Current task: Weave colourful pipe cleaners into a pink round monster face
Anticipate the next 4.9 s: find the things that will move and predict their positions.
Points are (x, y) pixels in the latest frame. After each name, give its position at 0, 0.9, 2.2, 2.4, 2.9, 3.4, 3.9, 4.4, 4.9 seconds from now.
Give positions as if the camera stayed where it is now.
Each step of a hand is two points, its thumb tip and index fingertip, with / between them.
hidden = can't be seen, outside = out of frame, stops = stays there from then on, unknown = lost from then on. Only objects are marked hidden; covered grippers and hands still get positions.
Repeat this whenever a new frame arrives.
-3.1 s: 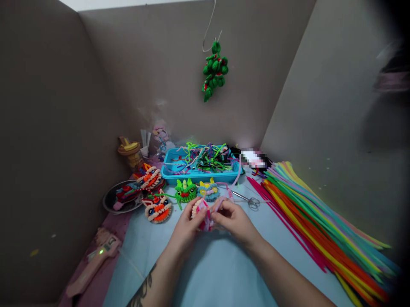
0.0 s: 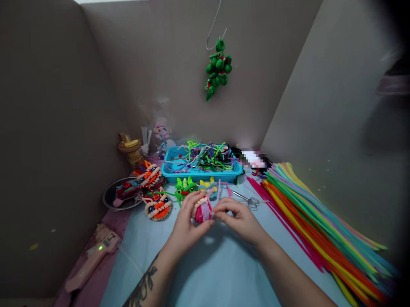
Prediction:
pink woven pipe-cleaner monster face: (203, 211) (202, 222) (200, 217) (202, 218) (204, 221) (205, 214) (202, 209) (179, 198) (199, 206)
left hand: (213, 221)/(206, 197) (210, 227)/(212, 214) (210, 224)/(210, 210) (211, 226)/(211, 213) (212, 229)/(214, 218) (218, 225)/(211, 203) (213, 216)/(204, 196) (188, 196)/(180, 187) (208, 212)/(201, 196)
right hand: (215, 213)/(213, 216) (217, 225)/(207, 218) (217, 222)/(206, 219) (217, 222)/(207, 220) (217, 222)/(209, 221) (218, 212)/(217, 217) (219, 207)/(216, 199) (221, 205)/(220, 202) (213, 208)/(212, 199)

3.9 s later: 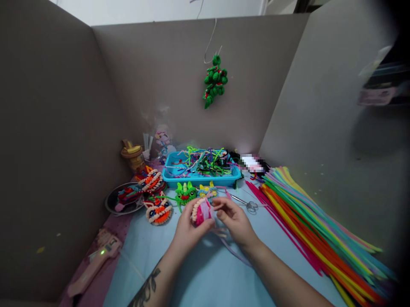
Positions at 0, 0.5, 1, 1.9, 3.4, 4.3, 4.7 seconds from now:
pink woven pipe-cleaner monster face: (202, 212) (180, 202) (199, 209) (205, 215) (211, 223) (202, 215) (207, 219)
left hand: (212, 220)/(203, 200) (189, 200)/(180, 192) (208, 215)/(201, 200) (209, 225)/(207, 203) (213, 235)/(216, 211) (210, 220)/(199, 201) (203, 216)/(205, 212)
right hand: (218, 210)/(215, 203) (220, 209)/(219, 206) (212, 212)/(211, 203) (214, 219)/(218, 221) (216, 208)/(220, 210) (213, 208)/(213, 216) (214, 215)/(211, 218)

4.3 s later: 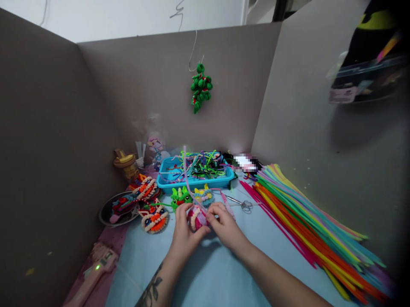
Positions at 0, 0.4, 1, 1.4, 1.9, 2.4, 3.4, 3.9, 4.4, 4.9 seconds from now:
pink woven pipe-cleaner monster face: (197, 219) (201, 223) (203, 220) (205, 225) (206, 222) (205, 224) (207, 226) (203, 219) (200, 217) (200, 214)
left hand: (205, 224)/(194, 205) (198, 221)/(199, 217) (195, 216)/(194, 217) (198, 214)/(192, 219) (197, 214)/(188, 217) (199, 217)/(192, 221) (200, 218)/(194, 223) (202, 220)/(199, 225) (200, 219)/(193, 215) (196, 217)/(196, 221)
right hand: (207, 212)/(208, 219) (209, 219)/(206, 222) (212, 216)/(208, 219) (213, 215)/(210, 219) (215, 206)/(213, 198) (208, 212)/(212, 218) (210, 213)/(211, 199) (202, 219)/(205, 226) (202, 226)/(203, 221) (199, 222)/(201, 220)

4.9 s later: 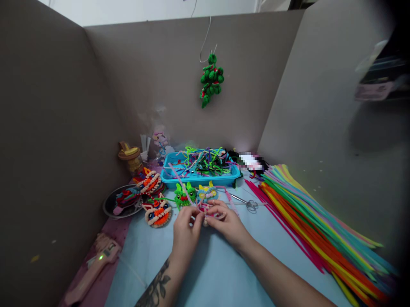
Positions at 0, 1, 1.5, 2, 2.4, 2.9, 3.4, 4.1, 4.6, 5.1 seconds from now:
pink woven pipe-cleaner monster face: (205, 211) (206, 208) (206, 214) (205, 209) (207, 215) (209, 223) (210, 220) (210, 210) (208, 213) (208, 213)
left hand: (201, 214)/(200, 217) (205, 219)/(208, 219) (206, 217)/(207, 224) (206, 215)/(206, 218) (205, 214)/(203, 220) (207, 218)/(204, 213) (203, 213)/(194, 206) (207, 221)/(208, 212) (203, 211)/(203, 214) (205, 213)/(204, 214)
right hand: (205, 219)/(206, 217) (210, 218)/(205, 218) (209, 217)/(207, 213) (209, 216)/(211, 216) (208, 225)/(209, 227) (213, 217)/(214, 219) (214, 216)/(214, 197) (211, 210)/(211, 216) (208, 211)/(207, 208) (207, 211)/(208, 219)

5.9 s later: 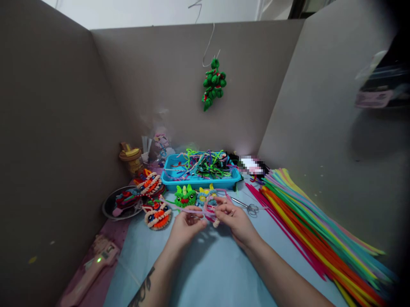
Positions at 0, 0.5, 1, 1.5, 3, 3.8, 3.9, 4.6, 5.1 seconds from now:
pink woven pipe-cleaner monster face: (211, 213) (212, 222) (213, 224) (213, 223) (224, 230) (210, 213) stops
left hand: (208, 220)/(202, 211) (203, 214)/(201, 216) (205, 216)/(200, 223) (206, 218)/(197, 223) (214, 243)/(213, 250) (203, 217)/(196, 221) (204, 217)/(197, 222) (210, 222)/(204, 223) (208, 220)/(204, 219)
right hand: (214, 211)/(214, 218) (216, 216)/(217, 222) (219, 212)/(220, 217) (219, 211)/(219, 214) (226, 211)/(223, 202) (225, 208)/(223, 201) (215, 216)/(214, 204) (213, 218)/(214, 217) (210, 222)/(211, 221)

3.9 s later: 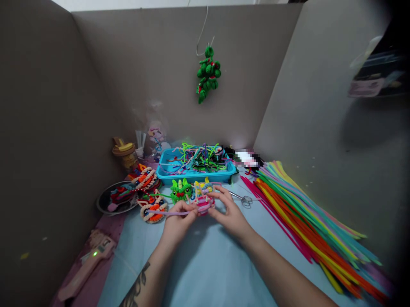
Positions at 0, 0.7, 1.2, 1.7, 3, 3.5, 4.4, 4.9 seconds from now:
left hand: (198, 210)/(191, 214) (204, 214)/(198, 215) (202, 212)/(198, 211) (198, 210)/(196, 209) (203, 208)/(196, 211) (202, 208)/(194, 208) (201, 208)/(196, 203) (203, 212)/(199, 206)
right hand: (209, 208)/(208, 197) (207, 210)/(208, 209) (204, 214)/(205, 213) (203, 214)/(203, 214) (203, 211)/(204, 208) (204, 213)/(205, 212) (209, 214)/(197, 214) (205, 209)/(206, 209)

